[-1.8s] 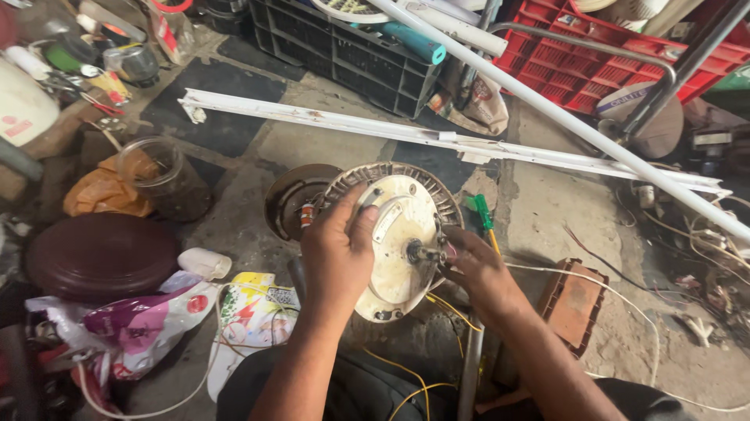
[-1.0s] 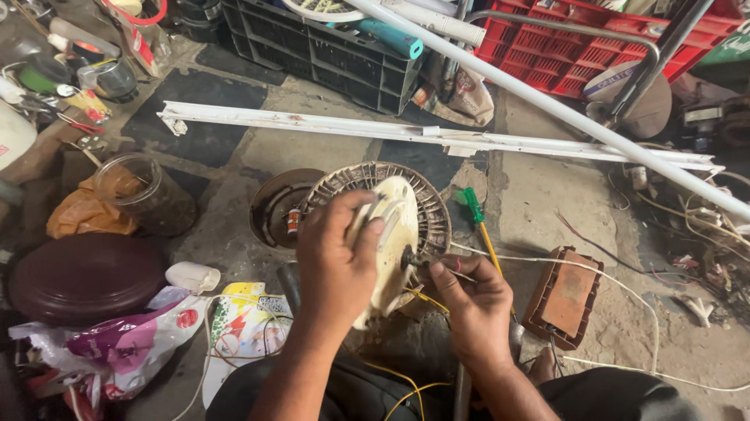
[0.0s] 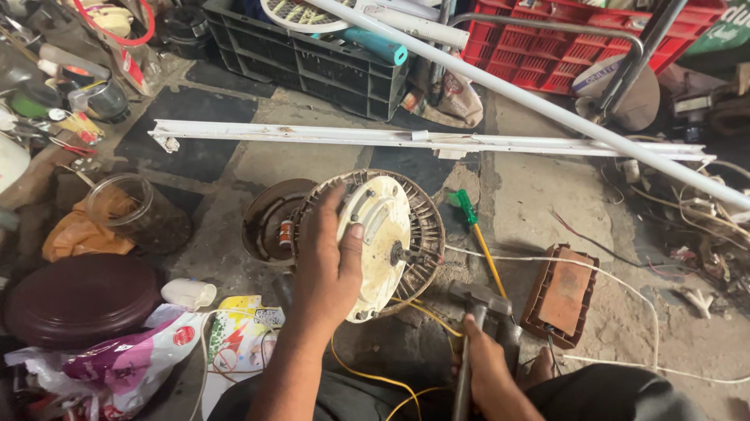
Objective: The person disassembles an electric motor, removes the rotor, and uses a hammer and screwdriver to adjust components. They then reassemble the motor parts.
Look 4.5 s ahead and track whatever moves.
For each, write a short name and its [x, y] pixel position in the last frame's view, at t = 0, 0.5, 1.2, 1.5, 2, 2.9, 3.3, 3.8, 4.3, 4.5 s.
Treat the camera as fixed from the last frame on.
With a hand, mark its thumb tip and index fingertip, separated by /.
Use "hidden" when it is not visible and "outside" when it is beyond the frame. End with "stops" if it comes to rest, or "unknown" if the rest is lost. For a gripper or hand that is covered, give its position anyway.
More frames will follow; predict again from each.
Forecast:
cream fan motor cover with shaft and rotor assembly: [377, 248] [380, 244] [383, 243] [383, 243] [391, 242] [389, 240] [395, 236] [392, 237] [384, 239] [367, 243]
steel hammer with metal handle: [472, 345] [494, 274] [495, 269] [533, 273] [517, 274] [504, 278] [525, 268] [510, 268] [495, 271] [502, 267]
left hand: [359, 227]/[340, 185] [368, 226]/[359, 184] [364, 222]/[359, 182] [371, 222]/[363, 183] [378, 221]/[370, 182] [377, 220]/[372, 178] [381, 216]/[373, 175] [389, 216]/[384, 172] [365, 220]/[359, 181] [343, 218]/[328, 184]
right hand: [468, 314]/[459, 329] [470, 298]/[479, 297] [451, 294]/[460, 295] [479, 290]/[491, 287] [473, 297]/[481, 288] [453, 299]/[465, 289] [470, 284]/[477, 286] [445, 295]/[457, 290] [437, 293]/[446, 284] [461, 285]/[474, 279]

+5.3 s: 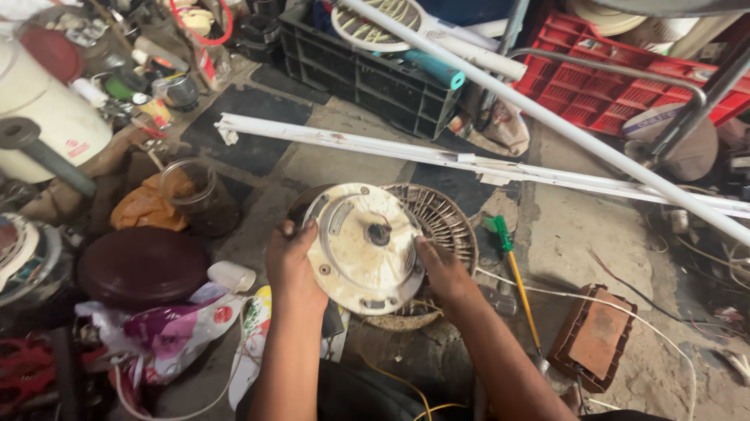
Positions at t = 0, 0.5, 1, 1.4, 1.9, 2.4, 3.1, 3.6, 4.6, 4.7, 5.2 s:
cream fan motor cover with shaft and rotor assembly: [364, 248] [393, 246] [403, 229] [402, 227] [398, 235] [389, 234] [395, 235] [392, 234] [416, 245] stops
steel hammer with metal handle: [493, 322] [473, 336] stops
left hand: [315, 225]/[299, 227] [326, 231]/[320, 217] [347, 238]/[344, 221] [350, 242]/[343, 219] [334, 217]/[333, 203] [327, 221]/[326, 211] [332, 223]/[333, 212] [340, 218]/[340, 202] [362, 218]/[355, 210] [364, 218]/[357, 210] [366, 221]/[361, 205]
right hand: [424, 244]/[422, 249] [448, 233]/[441, 234] [462, 220]/[461, 215] [463, 230]/[467, 234] [466, 228]/[458, 222] [395, 317]/[440, 242] [428, 283]/[450, 248] [441, 215]/[448, 201] [483, 229]/[463, 229] [484, 226]/[467, 221] [487, 221]/[473, 220]

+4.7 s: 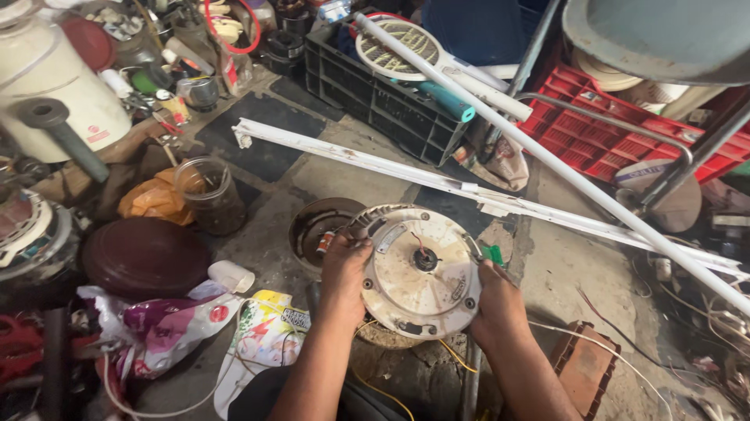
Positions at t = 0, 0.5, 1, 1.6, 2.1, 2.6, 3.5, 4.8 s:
left hand: [372, 241]/[366, 234] [374, 245]/[371, 229] [370, 245]/[370, 224] [371, 242]/[373, 226] [366, 244]/[367, 221] [364, 245]/[363, 228] [370, 246]/[371, 233] [425, 286]/[400, 243]

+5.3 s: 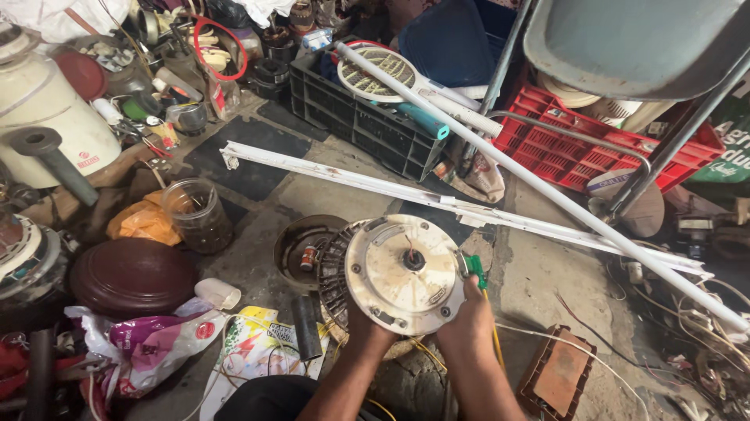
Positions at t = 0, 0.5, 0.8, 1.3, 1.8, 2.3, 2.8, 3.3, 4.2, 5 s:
cream fan motor cover with shaft and rotor assembly: [405, 274] [403, 272] [404, 277] [403, 272] [408, 271] [413, 274] [405, 278] [392, 280] [426, 318] [448, 327]
left hand: [411, 293]/[382, 252] [413, 290]/[397, 261] [417, 290]/[391, 253] [411, 291]/[381, 251] [417, 305]/[411, 271] [406, 287]/[389, 253] [347, 266]/[360, 282] [342, 263]/[348, 269] [434, 339]/[412, 311] [432, 308]/[419, 270]
right hand: [473, 276]/[451, 264] [456, 269]/[428, 261] [461, 274]/[430, 262] [462, 267]/[432, 259] [437, 229]/[431, 241] [459, 247]/[444, 252] [453, 261]/[433, 264] [441, 272]/[418, 268] [482, 278]/[454, 281] [508, 283]/[500, 302]

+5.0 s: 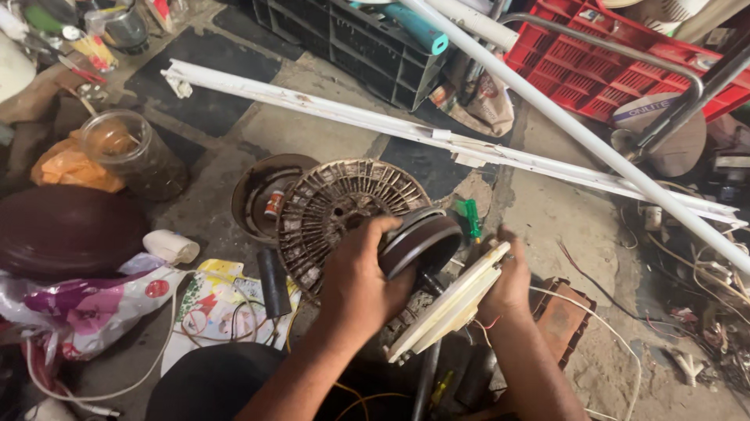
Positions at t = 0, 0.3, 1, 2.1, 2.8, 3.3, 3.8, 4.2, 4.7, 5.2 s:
cream fan motor cover with shaft and rotor assembly: [436, 281] [439, 287] [428, 294] [398, 285] [403, 315] [408, 319] [409, 309] [396, 311] [398, 316] [400, 328]
short wide steel pipe sleeve: [477, 373] [477, 373] [477, 373] [477, 373] [477, 373] [477, 373] [477, 373] [499, 352] [522, 329] [581, 257]
left hand: [416, 264]/[402, 221] [415, 262]/[408, 218] [401, 256]/[387, 217] [378, 249]/[363, 210] [407, 279]/[416, 232] [412, 276]/[425, 241] [412, 279]/[425, 237] [407, 286]/[411, 239] [406, 295]/[417, 245] [411, 300]/[427, 253]
right hand: [508, 230]/[497, 251] [513, 225]/[502, 247] [504, 231]/[472, 240] [479, 223]/[455, 229] [433, 369]/[408, 338] [445, 376]/[426, 361] [461, 365]/[426, 331] [465, 350]/[489, 335] [522, 313]/[547, 307] [619, 253]/[593, 251]

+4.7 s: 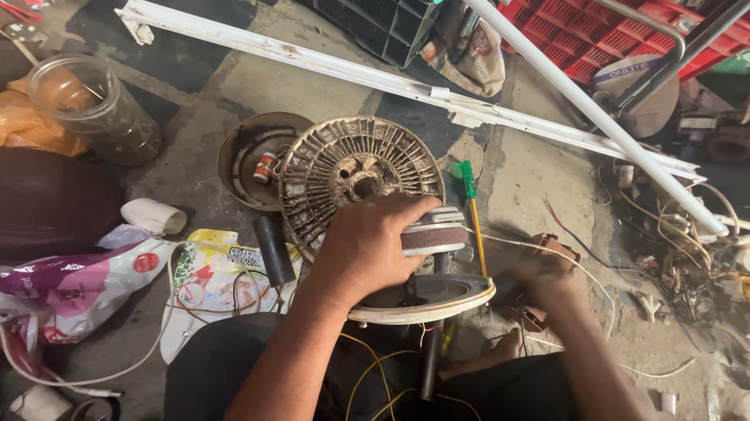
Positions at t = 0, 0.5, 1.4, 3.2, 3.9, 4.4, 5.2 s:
cream fan motor cover with shaft and rotor assembly: [422, 271] [425, 283] [426, 287] [432, 304] [428, 308] [426, 283] [402, 201]
short wide steel pipe sleeve: [513, 281] [576, 210] [526, 318] [506, 309] [494, 313] [552, 269] [390, 329]
left hand: [427, 251]/[440, 201] [433, 255]/[451, 208] [444, 257]/[457, 213] [434, 271]/[460, 233] [445, 272]/[460, 237] [430, 246]/[426, 205] [377, 176]/[346, 146]
right hand: [514, 266]/[535, 259] [612, 205]/[584, 205] [540, 334]/[522, 305] [553, 281]/[525, 266] [512, 313]/[505, 289] [530, 299]/[527, 288] [384, 342]/[383, 319]

